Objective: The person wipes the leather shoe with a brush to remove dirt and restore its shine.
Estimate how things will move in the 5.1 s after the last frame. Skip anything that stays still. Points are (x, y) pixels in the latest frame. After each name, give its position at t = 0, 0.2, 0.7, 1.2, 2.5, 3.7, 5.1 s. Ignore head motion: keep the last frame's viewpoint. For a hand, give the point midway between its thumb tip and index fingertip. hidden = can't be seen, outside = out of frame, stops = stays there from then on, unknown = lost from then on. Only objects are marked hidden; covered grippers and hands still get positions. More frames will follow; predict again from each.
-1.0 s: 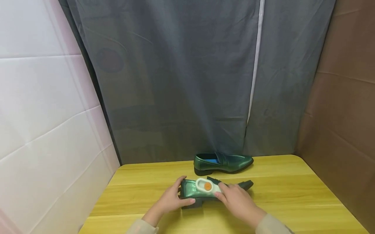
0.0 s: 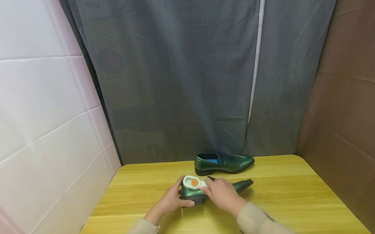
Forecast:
white shoe brush with orange button: (196, 184) (194, 183) (194, 183) (204, 182) (230, 183) (251, 178) (255, 181)
right hand: (195, 184) (193, 185) (193, 184) (204, 187) (227, 187) (249, 185) (252, 190)

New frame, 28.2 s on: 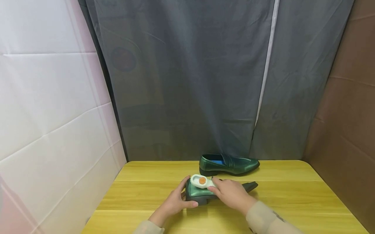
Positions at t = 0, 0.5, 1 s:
white shoe brush with orange button: (203, 182) (195, 183) (194, 186)
right hand: (203, 187) (195, 189) (194, 191)

